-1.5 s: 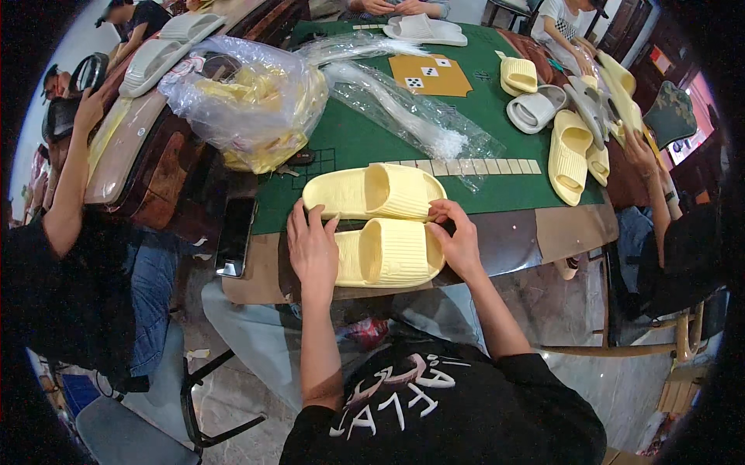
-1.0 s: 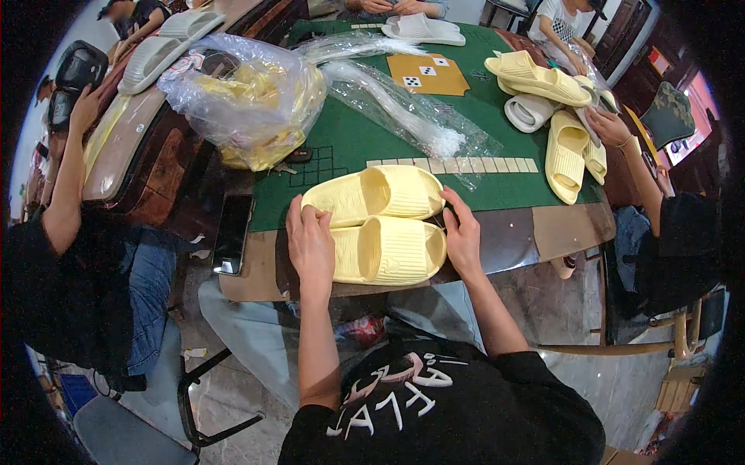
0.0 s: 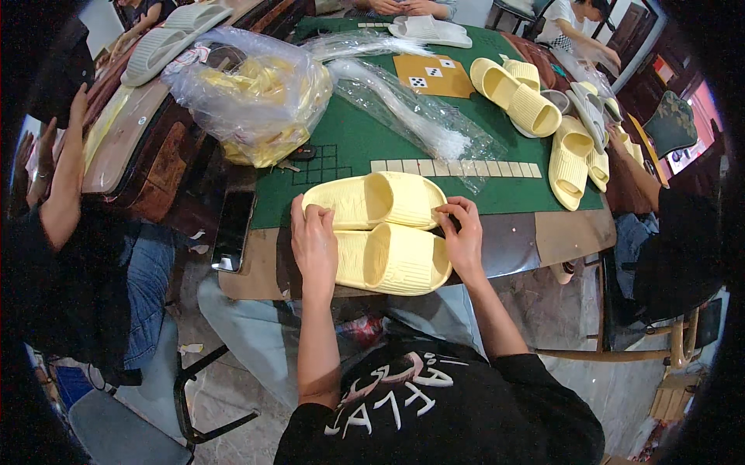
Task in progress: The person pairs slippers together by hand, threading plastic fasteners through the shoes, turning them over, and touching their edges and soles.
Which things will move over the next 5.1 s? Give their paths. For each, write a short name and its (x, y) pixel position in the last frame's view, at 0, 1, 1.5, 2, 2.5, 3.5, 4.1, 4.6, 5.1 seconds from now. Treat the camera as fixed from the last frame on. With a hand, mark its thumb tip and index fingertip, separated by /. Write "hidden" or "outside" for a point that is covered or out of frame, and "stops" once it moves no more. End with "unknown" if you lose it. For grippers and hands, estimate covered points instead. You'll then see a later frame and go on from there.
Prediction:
yellow slipper: (375, 201) (374, 202) (375, 202) (374, 201) (376, 202) (374, 207) (377, 204) (367, 202) (401, 166)
yellow slipper: (382, 258) (381, 264) (378, 260) (377, 259) (375, 262) (375, 270) (375, 263) (368, 265) (489, 177)
left hand: (330, 213)/(321, 215) (329, 215)/(319, 219) (327, 215)/(320, 217) (328, 214)/(321, 218) (327, 217)/(318, 218) (309, 255)/(289, 228) (271, 234)/(266, 221) (278, 232)/(273, 220) (272, 237)/(274, 227)
right hand: (440, 218)/(441, 210) (440, 243)/(431, 209) (427, 236)/(431, 211) (433, 233)/(430, 218) (425, 235)/(431, 215) (428, 242)/(431, 217) (439, 248)/(445, 206) (418, 234)/(424, 196) (463, 211)/(453, 185)

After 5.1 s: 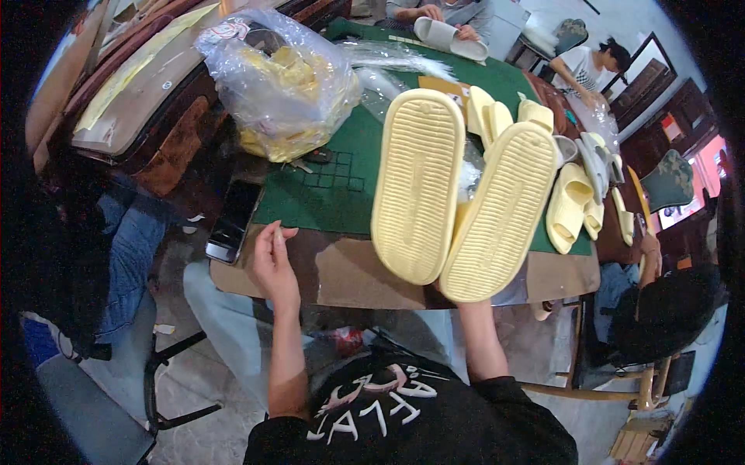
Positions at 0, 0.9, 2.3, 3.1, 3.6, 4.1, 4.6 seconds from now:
yellow slipper: (417, 186) (425, 192) (471, 189) (448, 190) (446, 190) (448, 190) (385, 216)
yellow slipper: (498, 213) (489, 222) (510, 241) (500, 239) (499, 238) (500, 238) (370, 286)
left hand: (277, 232)/(280, 222) (293, 232)/(296, 222) (299, 234)/(302, 224) unknown
right hand: (468, 240)/(463, 214) (463, 249)/(444, 238) (469, 252)/(457, 240) (461, 259)/(449, 246) (458, 257)/(446, 246) (460, 256)/(448, 246) (431, 261)/(443, 231)

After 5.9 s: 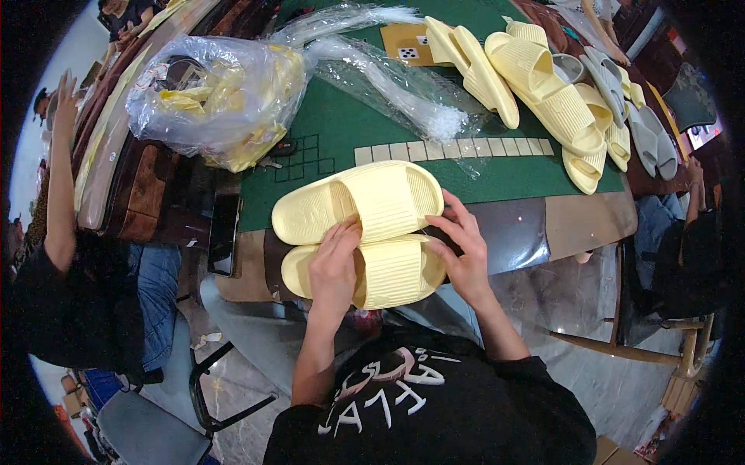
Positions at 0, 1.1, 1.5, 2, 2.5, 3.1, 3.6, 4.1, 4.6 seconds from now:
yellow slipper: (359, 203) (357, 203) (356, 209) (350, 208) (362, 206) (456, 84) outside (147, 42) (161, 33)
yellow slipper: (370, 272) (369, 278) (367, 283) (366, 277) (374, 269) (490, 119) (249, 12) (121, 89) (123, 82)
left hand: (351, 243)/(358, 229) (348, 245)/(351, 241) (352, 252)/(355, 244) (356, 248)/(356, 235) (371, 241)/(369, 226) (382, 253)/(387, 239) (412, 254)/(411, 228) (401, 252)/(404, 231) (403, 249)/(403, 238)
right hand: (428, 247)/(430, 217) (425, 241)/(424, 230) (425, 245)/(423, 235) (423, 239)/(422, 228) (423, 232)/(424, 203) (513, 156)/(509, 138) outside (152, 65)/(141, 49) (478, 117)/(475, 86)

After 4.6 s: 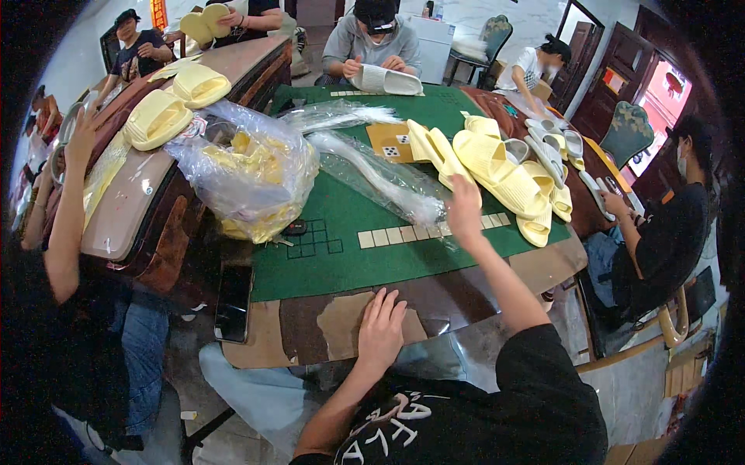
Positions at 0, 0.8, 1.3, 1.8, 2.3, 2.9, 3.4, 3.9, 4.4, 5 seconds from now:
yellow slipper: (425, 144) (349, 162) (267, 303) (336, 281) (340, 287) (364, 282) stops
yellow slipper: (454, 167) (415, 204) (370, 291) (394, 319) (389, 315) (393, 326) stops
thin clear plastic fastener: hidden hidden hidden hidden hidden hidden hidden (435, 208) (467, 221) (490, 285)
left hand: (402, 314)/(401, 304) (379, 305)/(362, 287) (284, 312)/(284, 299) (309, 293)/(305, 265) (362, 312)/(349, 288) (384, 308)/(377, 298) (383, 311)/(379, 301) (382, 312)/(380, 300) (382, 311)/(380, 299) (378, 309)/(378, 282)
right hand: (451, 202)/(450, 178) (459, 226)/(450, 219) (438, 286)/(428, 268) (445, 281)/(433, 271) (434, 283)/(427, 275) (457, 238)/(456, 234) (436, 208)/(439, 212) (433, 206)/(438, 213) (479, 213)/(476, 220) (516, 276)/(512, 278)

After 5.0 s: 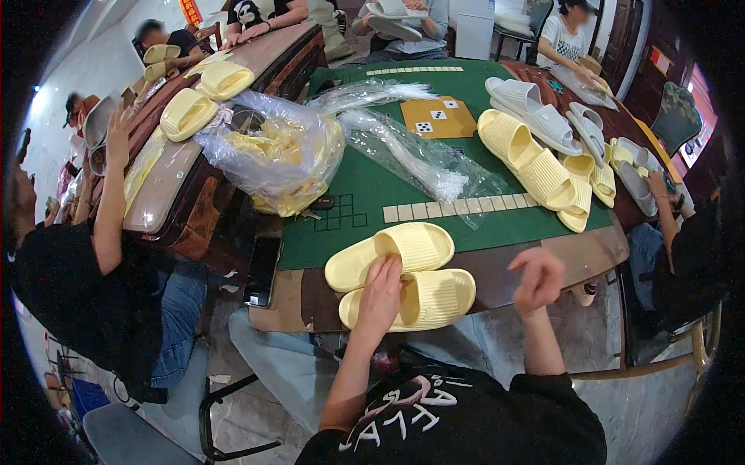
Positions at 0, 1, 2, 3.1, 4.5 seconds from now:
thin clear plastic fastener: (505, 269) (482, 267) (363, 280) (414, 250) (401, 270)
left hand: (398, 284)/(399, 257) (442, 318)/(464, 306) (256, 317)/(254, 320) (395, 257)/(397, 256) (342, 295)/(348, 307)
right hand: (534, 261)/(530, 263) (515, 222)/(505, 208) (469, 240)/(458, 245) (438, 254)/(428, 235) (466, 247)/(467, 242)

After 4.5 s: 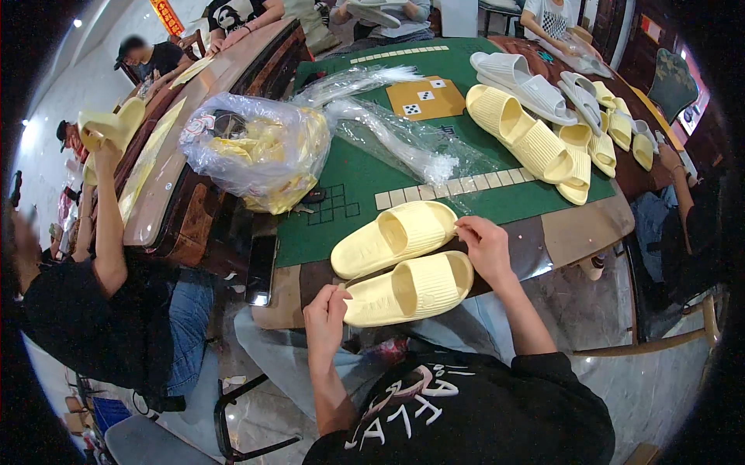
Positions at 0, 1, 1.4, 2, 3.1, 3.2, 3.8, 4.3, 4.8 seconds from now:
yellow slipper: (407, 289) (406, 296) (406, 296) (408, 299) (374, 275) stops
thin clear plastic fastener: (396, 258) (369, 283) (364, 281) (450, 281) (434, 266) (439, 268) (429, 264) (433, 270) (437, 270)
left hand: (338, 288)/(346, 300) (318, 328)/(317, 334) (309, 328)/(321, 328) (417, 290)/(425, 285) (421, 278)/(424, 267) (425, 278)/(427, 269) (421, 277)/(419, 267) (423, 282)/(423, 273) (425, 283)/(426, 274)
right hand: (462, 229)/(462, 224) (462, 272)/(457, 264) (463, 269)/(457, 262) (460, 289)/(452, 278) (438, 271)/(439, 269) (443, 268)/(445, 268) (442, 266)/(433, 259) (439, 268)/(440, 260) (443, 266)/(442, 263)

